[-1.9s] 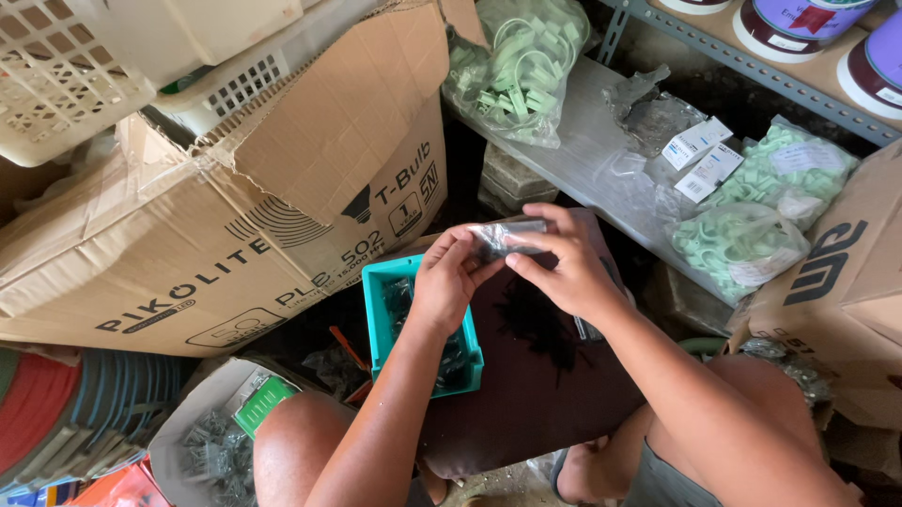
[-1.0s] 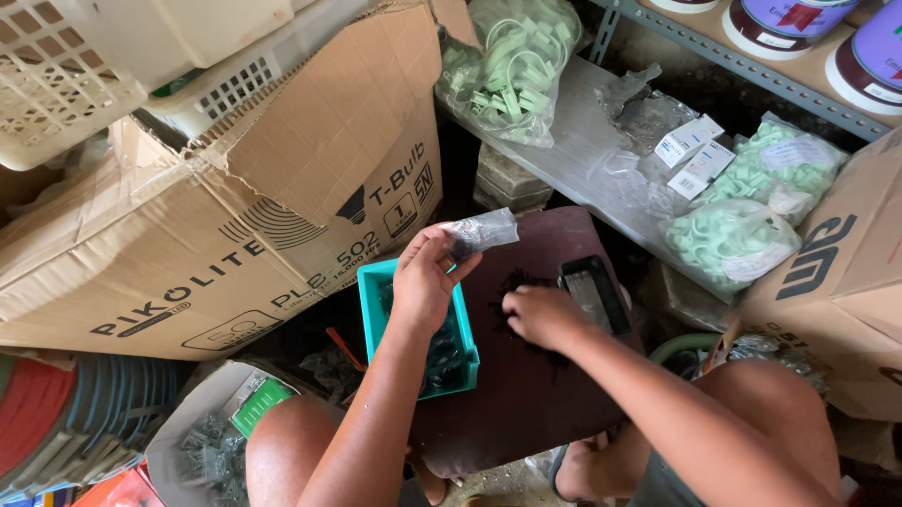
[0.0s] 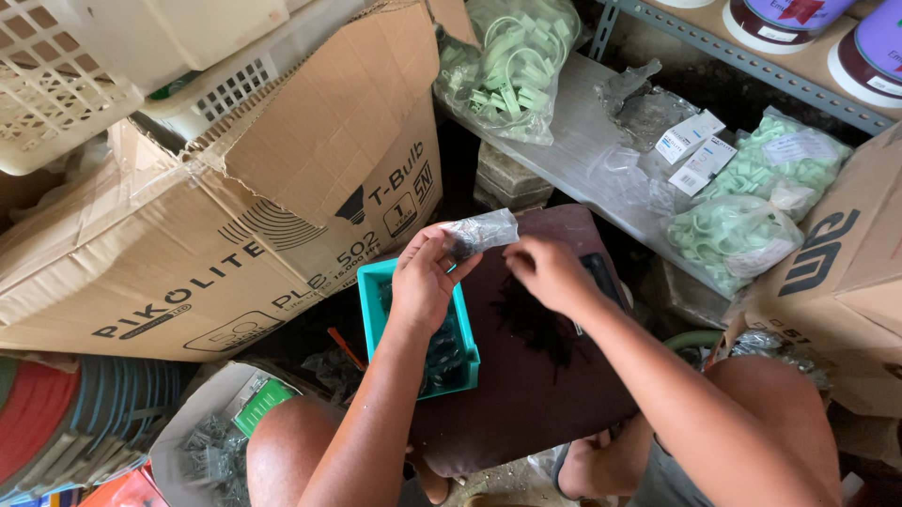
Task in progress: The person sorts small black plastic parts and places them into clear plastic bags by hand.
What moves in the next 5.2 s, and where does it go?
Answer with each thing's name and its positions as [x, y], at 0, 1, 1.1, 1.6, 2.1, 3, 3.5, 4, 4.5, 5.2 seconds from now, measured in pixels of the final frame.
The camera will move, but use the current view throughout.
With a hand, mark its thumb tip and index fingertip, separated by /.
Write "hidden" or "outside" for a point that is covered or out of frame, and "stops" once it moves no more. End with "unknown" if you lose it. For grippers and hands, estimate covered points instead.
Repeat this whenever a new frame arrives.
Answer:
small clear plastic bag: [479, 232] [494, 232] [495, 232] [497, 241] [505, 230] [486, 226] [490, 230] [487, 229] [494, 233] [496, 240]
left hand: [439, 234]/[446, 235] [458, 232]/[464, 234] [459, 233]/[467, 233] [470, 234]/[481, 231] [465, 231]/[474, 227] [444, 228]/[454, 224] [446, 231]/[455, 229] [445, 232]/[455, 227] [450, 235]/[458, 234] [460, 236]/[472, 232]
right hand: [507, 264]/[504, 256] [526, 227]/[515, 220] [525, 233]/[514, 223] [507, 256]/[496, 226] [519, 253]/[519, 232] [526, 281]/[525, 276] [513, 327]/[515, 329] [511, 304]/[504, 298] [548, 225]/[553, 216] [521, 244]/[510, 227]

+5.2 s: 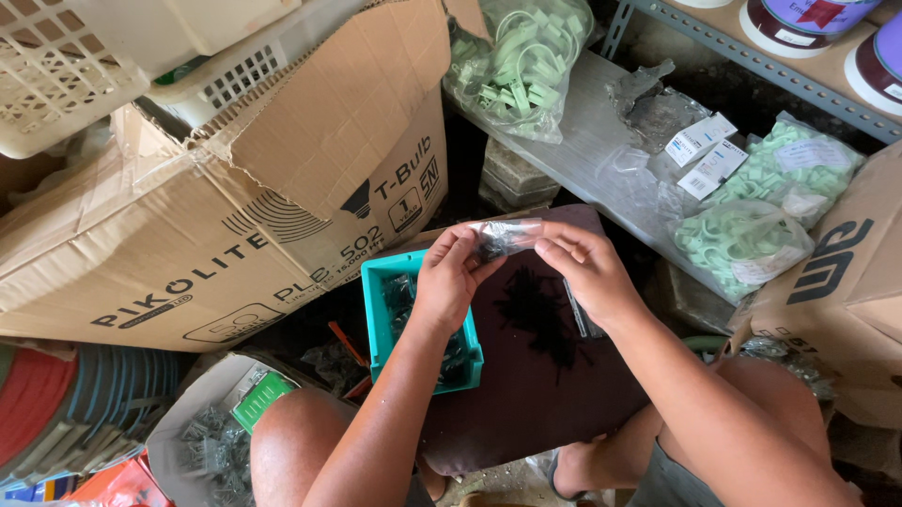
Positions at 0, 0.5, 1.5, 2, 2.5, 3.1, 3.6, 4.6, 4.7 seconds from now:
left hand: [468, 233]/[480, 229] [476, 234]/[489, 231] [499, 244]/[502, 235] [482, 238]/[489, 237] [457, 230]/[464, 233] [459, 232]/[464, 234] [456, 232]/[461, 235] [463, 233]/[471, 235] [469, 235]/[477, 237]
right hand: [532, 243]/[520, 225] [519, 260]/[511, 233] [525, 250]/[523, 241] [528, 242]/[527, 231] [531, 321]/[530, 317] [536, 341]/[526, 321] [522, 312]/[519, 305] [561, 227]/[554, 213] [557, 229]/[544, 219]

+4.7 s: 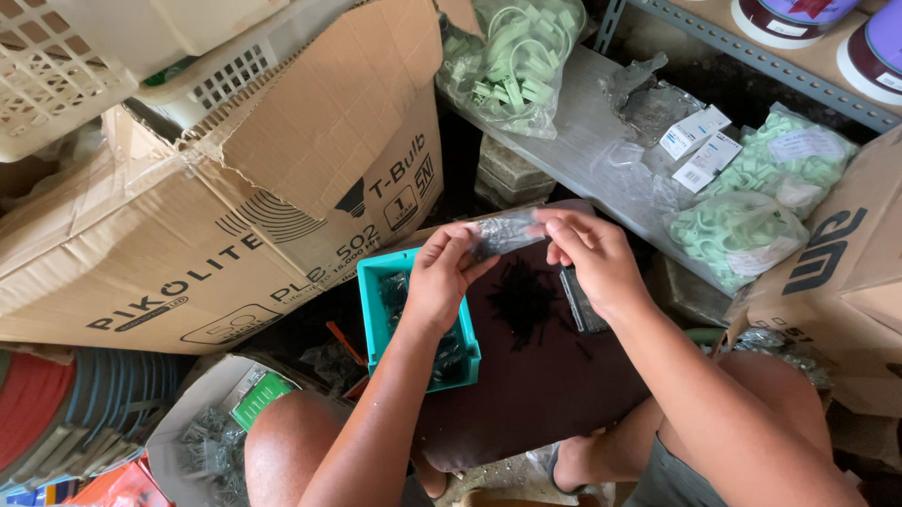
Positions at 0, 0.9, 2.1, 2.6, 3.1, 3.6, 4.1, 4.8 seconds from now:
left hand: [463, 231]/[471, 233] [481, 241]/[481, 235] [455, 232]/[464, 231] [451, 231]/[458, 232] [450, 231]/[456, 230] [451, 230]/[456, 230] [459, 235]/[468, 231] [468, 237]/[481, 227]
right hand: [550, 223]/[537, 213] [523, 255]/[513, 224] [532, 242]/[531, 240] [512, 330]/[512, 333] [510, 323]/[513, 321] [540, 237]/[539, 225] [540, 226]/[527, 219] [504, 257]/[497, 238]

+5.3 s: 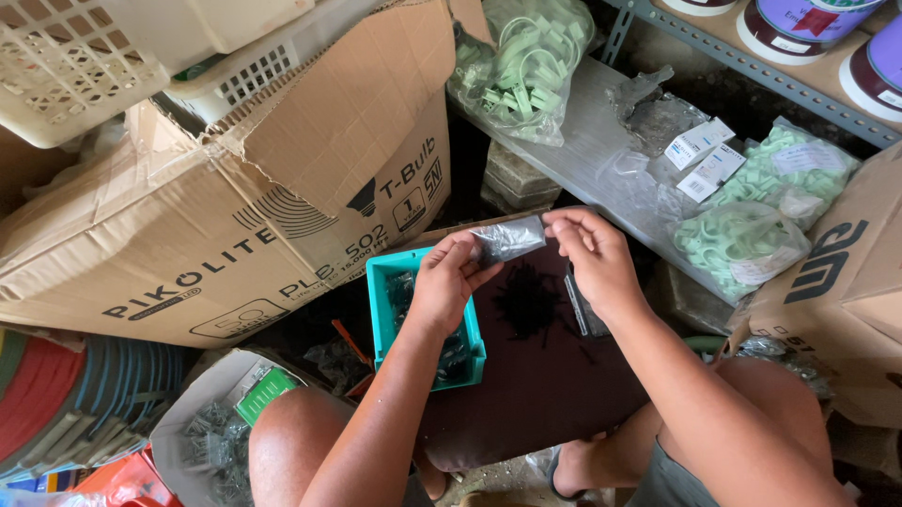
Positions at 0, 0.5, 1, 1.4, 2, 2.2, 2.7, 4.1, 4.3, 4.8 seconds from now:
small thin black part: hidden hidden hidden hidden [561, 207] [543, 210] hidden hidden hidden hidden
left hand: [470, 239]/[478, 237] [461, 233]/[467, 234] [460, 234]/[466, 231] [459, 234]/[465, 230] [461, 232]/[468, 229] [465, 232]/[473, 228] [467, 235]/[476, 230] [490, 242]/[487, 234] [479, 240]/[483, 234] [460, 236]/[464, 233]
right hand: [554, 224]/[544, 213] [512, 330]/[512, 332] [509, 329]/[506, 329] [506, 314]/[510, 311] [563, 219]/[564, 194] [549, 223]/[553, 209] [542, 226]/[532, 215] [510, 252]/[506, 244] [519, 241]/[513, 234] [526, 256]/[520, 251]

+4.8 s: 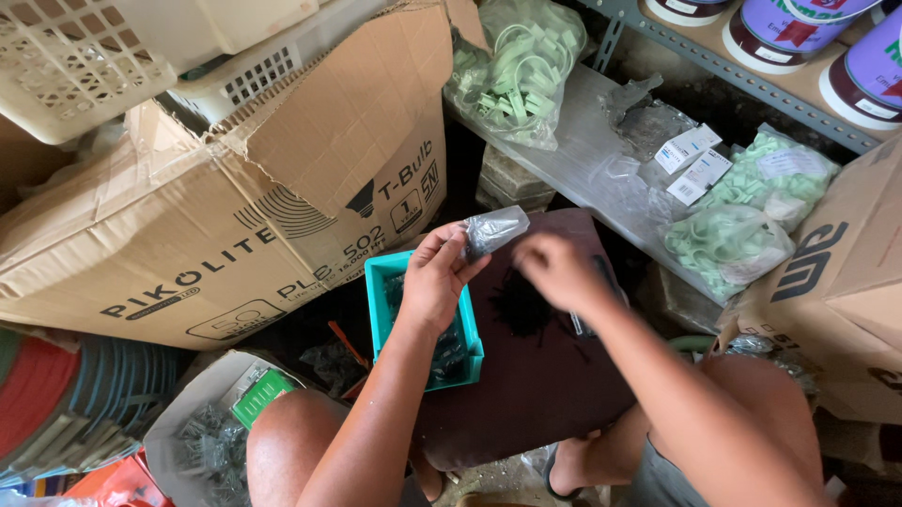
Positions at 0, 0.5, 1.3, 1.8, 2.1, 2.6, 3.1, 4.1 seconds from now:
right hand: [523, 256]/[516, 251] [505, 318]/[501, 314] [517, 234]/[524, 232] [548, 211]/[548, 206] [544, 210]/[550, 197] [561, 200]/[554, 191] [520, 227]/[515, 216] [526, 233]/[524, 226]

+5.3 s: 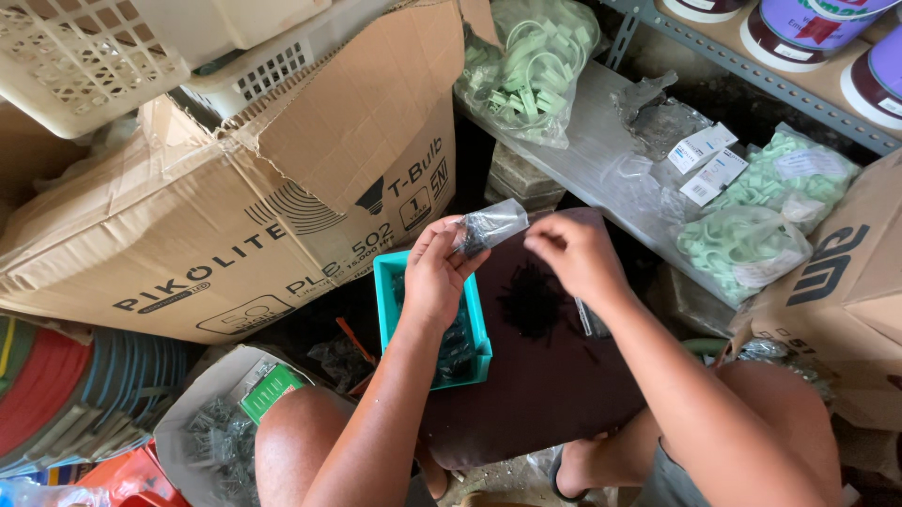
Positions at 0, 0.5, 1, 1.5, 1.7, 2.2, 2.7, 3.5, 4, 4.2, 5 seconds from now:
small clear plastic bag: [492, 225] [497, 226] [500, 235] [497, 243] [504, 238] [516, 241] [513, 239] [518, 242] [511, 252] [511, 264] [486, 256]
left hand: [452, 228]/[458, 222] [453, 227]/[464, 223] [465, 228]/[473, 224] [472, 233]/[481, 228] [470, 234]/[478, 228] [484, 237]/[487, 233] [512, 257]/[499, 224] [509, 244]/[509, 243] [511, 251]/[512, 244] [506, 252]/[509, 245] [462, 243]/[474, 250]
right hand: [526, 241]/[527, 230] [543, 213]/[545, 199] [513, 233]/[507, 215] [499, 255]/[489, 228] [519, 244]/[511, 228] [520, 251]/[525, 239] [531, 246]/[529, 237] [541, 236]/[543, 201] [529, 250]/[525, 246] [527, 246]/[513, 237] [500, 263]/[495, 259]

